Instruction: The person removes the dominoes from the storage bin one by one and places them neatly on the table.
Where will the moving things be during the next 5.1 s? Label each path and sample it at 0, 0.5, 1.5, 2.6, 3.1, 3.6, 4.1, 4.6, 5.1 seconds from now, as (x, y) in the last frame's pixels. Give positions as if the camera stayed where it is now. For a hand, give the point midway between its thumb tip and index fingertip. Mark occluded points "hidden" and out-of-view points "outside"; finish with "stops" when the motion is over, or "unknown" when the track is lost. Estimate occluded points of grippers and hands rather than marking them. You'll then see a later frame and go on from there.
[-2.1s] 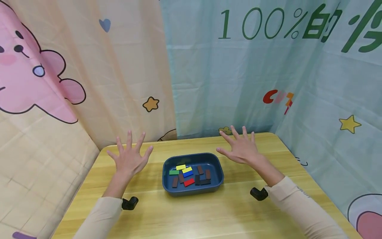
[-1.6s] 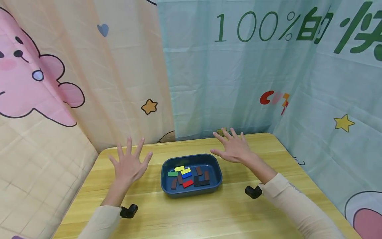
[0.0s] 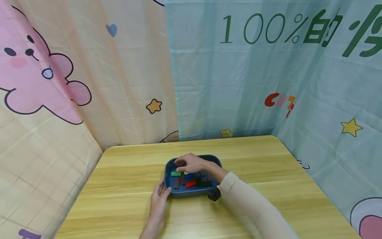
green domino: (176, 174) (174, 174) (174, 171) (179, 161) (196, 156) (208, 152) (223, 152) (232, 158) (232, 162)
right hand: (173, 168) (171, 174) (173, 172) (178, 162) (194, 156) (207, 152) (222, 152) (231, 157) (232, 162)

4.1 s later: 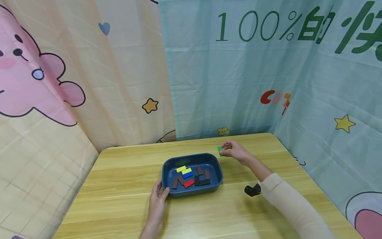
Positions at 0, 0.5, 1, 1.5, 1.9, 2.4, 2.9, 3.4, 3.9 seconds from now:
green domino: (221, 151) (230, 156) (230, 160) stops
right hand: (219, 151) (229, 156) (230, 161) (231, 161) (231, 158) (224, 154) (209, 154) (195, 158) (184, 164)

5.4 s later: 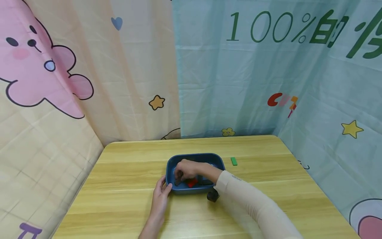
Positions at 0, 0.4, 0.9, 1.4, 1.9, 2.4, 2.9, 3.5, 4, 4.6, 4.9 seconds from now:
brown domino: (178, 180) (178, 177) (183, 172) (191, 167) (196, 160) (207, 155) (222, 152) (237, 154) (242, 160) stops
right hand: (177, 182) (178, 178) (183, 172) (191, 167) (197, 161) (207, 157) (222, 155) (237, 158) (243, 164) (243, 163) (243, 160)

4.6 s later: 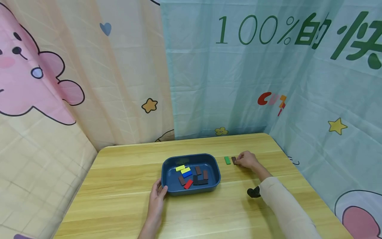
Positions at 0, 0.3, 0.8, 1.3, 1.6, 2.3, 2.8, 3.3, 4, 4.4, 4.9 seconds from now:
brown domino: (182, 181) (182, 181) (182, 181) (182, 181) (182, 181) (182, 181) (182, 181) (180, 179) (179, 173) (186, 167) (198, 161)
right hand: (236, 162) (236, 158) (223, 152) (206, 152) (198, 157) (179, 167) (176, 179) (176, 182) (172, 172) (180, 166) (192, 159)

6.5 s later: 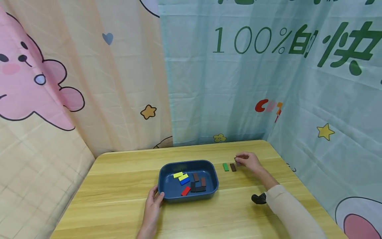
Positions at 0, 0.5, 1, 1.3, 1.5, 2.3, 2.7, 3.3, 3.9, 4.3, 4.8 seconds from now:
right hand: (235, 158) (237, 164) (238, 162) (235, 159) (233, 159) (210, 158) (202, 159) (192, 158) (180, 168) (173, 175) (173, 179)

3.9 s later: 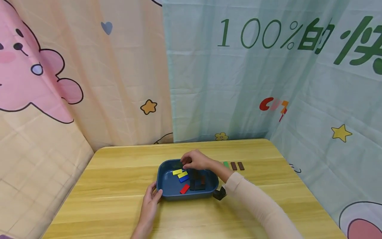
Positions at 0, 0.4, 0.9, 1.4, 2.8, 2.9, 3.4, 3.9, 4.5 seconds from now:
yellow domino: (177, 172) (177, 172) (175, 174) (175, 172) (188, 167) (189, 166) (195, 164) (202, 160) (214, 155)
right hand: (180, 166) (173, 173) (172, 177) (171, 174) (184, 167) (185, 166) (191, 164) (198, 159) (211, 155)

